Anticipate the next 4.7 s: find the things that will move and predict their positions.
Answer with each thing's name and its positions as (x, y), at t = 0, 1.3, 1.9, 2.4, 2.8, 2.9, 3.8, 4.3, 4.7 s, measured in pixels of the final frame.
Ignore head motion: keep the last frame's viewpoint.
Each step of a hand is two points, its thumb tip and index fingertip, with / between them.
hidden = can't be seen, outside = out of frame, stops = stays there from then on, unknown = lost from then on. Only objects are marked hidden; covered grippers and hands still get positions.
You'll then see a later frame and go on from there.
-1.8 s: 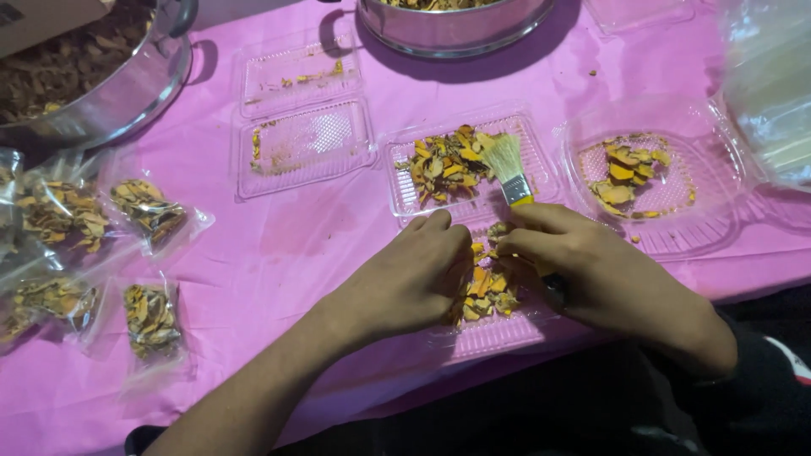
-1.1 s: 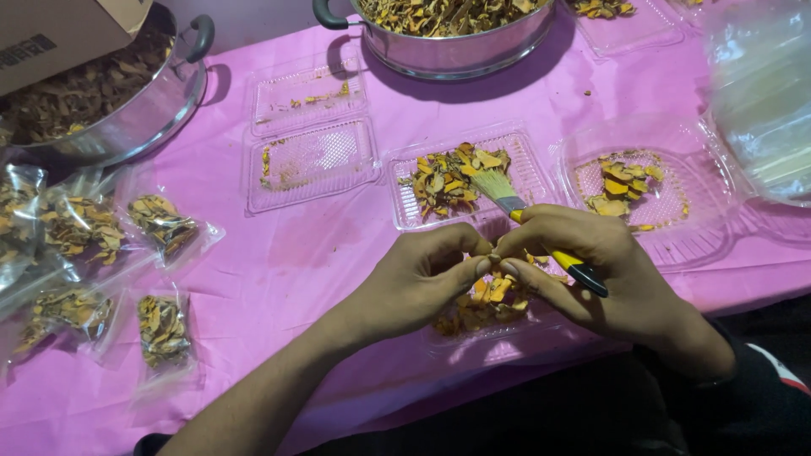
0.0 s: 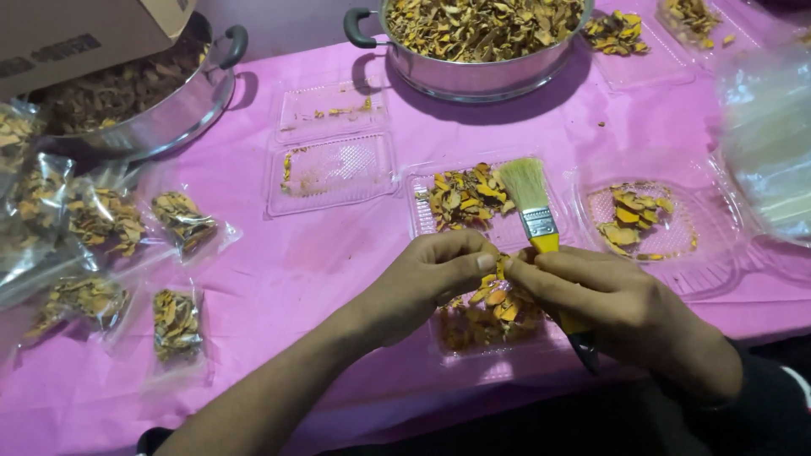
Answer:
yellow-handled paintbrush: (550, 253) (563, 336) (560, 334) (515, 245) (537, 243) (547, 241) (556, 233) (683, 184) (614, 253)
dried turmeric slice: (501, 265) (480, 241) (480, 240) (489, 255) (499, 255) (497, 250) (510, 257) (635, 198) hidden
left hand: (493, 261)/(490, 275) (476, 250)/(454, 267) (477, 254)/(458, 268) (489, 263)/(471, 282) (492, 261)/(497, 272) (491, 257)/(501, 257) (500, 261)/(506, 263) (496, 279)/(491, 276) (454, 305)/(470, 297)
right hand: (538, 302)/(510, 268) (562, 343)/(541, 311) (555, 349)/(537, 312) (516, 282)/(493, 262) (510, 259)/(507, 250) (530, 247)/(518, 238) (525, 264)/(521, 233) (635, 199)/(643, 186) (616, 279)/(576, 248)

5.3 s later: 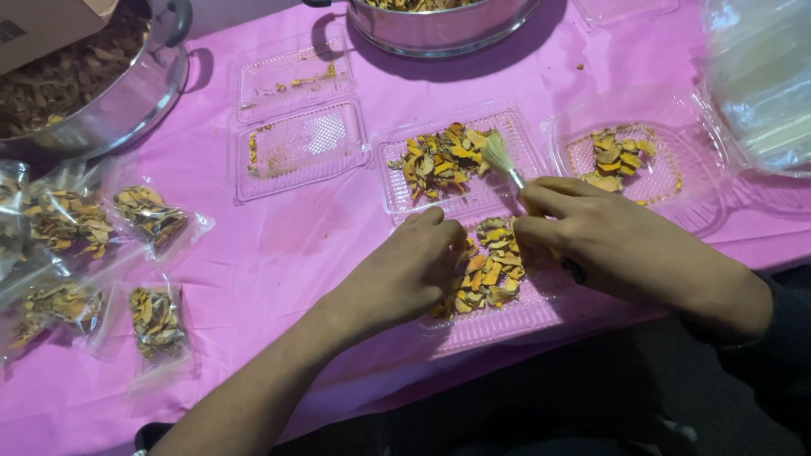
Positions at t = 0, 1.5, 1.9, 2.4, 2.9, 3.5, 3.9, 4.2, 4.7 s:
yellow-handled paintbrush: (532, 206) (590, 259) (566, 258) (583, 275) (507, 208) (602, 234) (564, 278) (553, 282) (532, 202)
dried turmeric slice: hidden (452, 209) (455, 209) (446, 206) (466, 220) (453, 214) (457, 214) (460, 214) (465, 215)
left hand: (447, 273)/(448, 270) (449, 214)/(431, 233) (452, 217)/(445, 229) (439, 204)/(442, 220) (460, 225)/(464, 220) (452, 226)/(446, 236) (452, 220)/(456, 224) (447, 223)/(453, 218) (459, 228)/(469, 219)
right hand: (561, 247)/(516, 235) (591, 231)/(556, 248) (563, 258)/(559, 220) (565, 269)/(537, 241) (482, 233)/(476, 218) (598, 226)/(569, 195) (569, 284)/(536, 246) (547, 303)/(514, 260) (477, 229)/(480, 214)

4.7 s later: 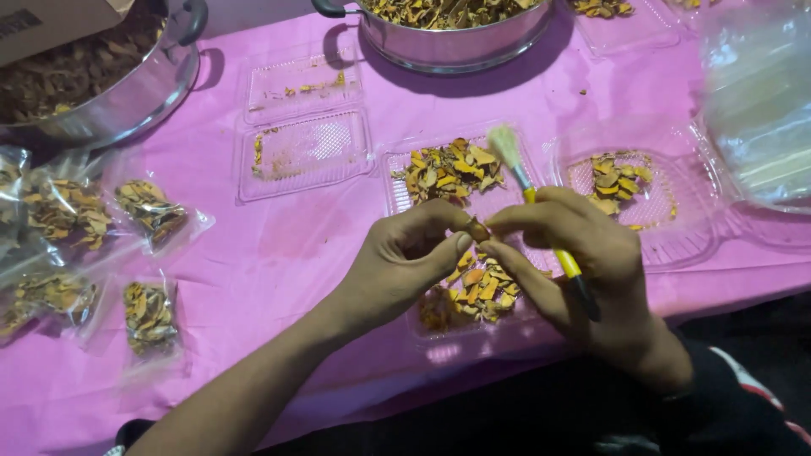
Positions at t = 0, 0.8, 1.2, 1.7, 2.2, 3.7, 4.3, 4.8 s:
yellow-handled paintbrush: (544, 220) (555, 216) (536, 222) (502, 244) (550, 288) (547, 300) (534, 223) (581, 265)
dried turmeric slice: hidden hidden (465, 256) (465, 223) (456, 217) (460, 211) (477, 230) (468, 217)
left hand: (470, 242)/(480, 234) (458, 283)/(431, 288) (467, 268)/(456, 266) (459, 226)/(436, 250) (461, 227)/(456, 246) (455, 224)/(458, 232) (463, 240)/(466, 225) (458, 229)/(455, 245)
right hand: (488, 244)/(492, 230) (518, 268)/(506, 240) (532, 263)/(515, 260) (473, 264)/(465, 247) (565, 313)/(526, 257) (546, 306)/(517, 278) (500, 249)/(495, 240) (580, 275)/(564, 255)

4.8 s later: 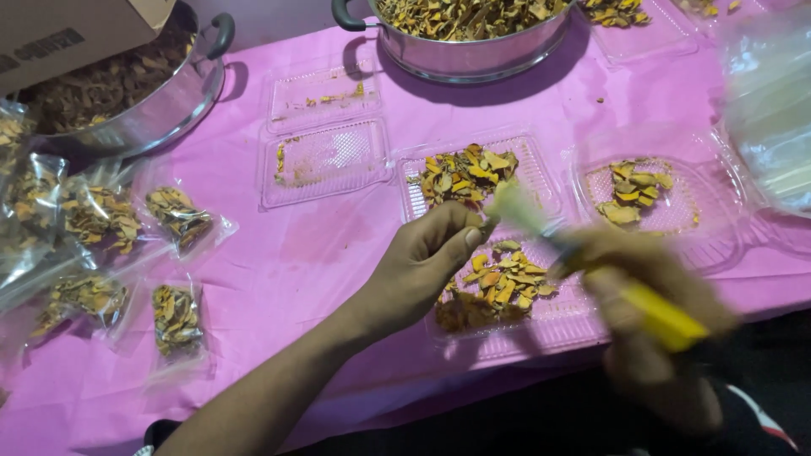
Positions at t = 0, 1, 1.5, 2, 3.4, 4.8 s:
yellow-handled paintbrush: (602, 269) (613, 328) (641, 213) (603, 255) (527, 239) (596, 333)
dried turmeric slice: hidden hidden hidden hidden (488, 251) (477, 224)
left hand: (479, 233)/(475, 249) (481, 232)/(487, 236) (492, 260)/(498, 250) (443, 305)/(455, 289) (483, 259)/(472, 269) (470, 234)/(457, 246)
right hand: (602, 278)/(585, 258) (612, 310)/(583, 281) (589, 207)/(589, 208) (586, 263)/(554, 252) (501, 247)/(486, 228) (564, 329)/(539, 295)

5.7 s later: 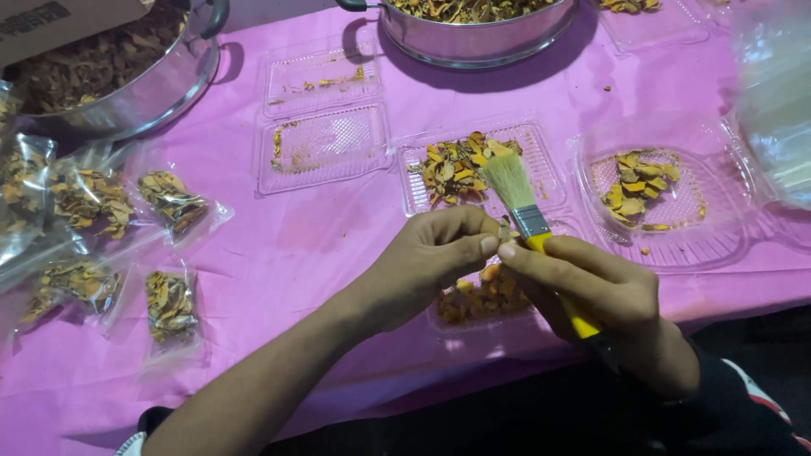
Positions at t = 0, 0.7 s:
dried turmeric slice: (506, 236) (497, 251)

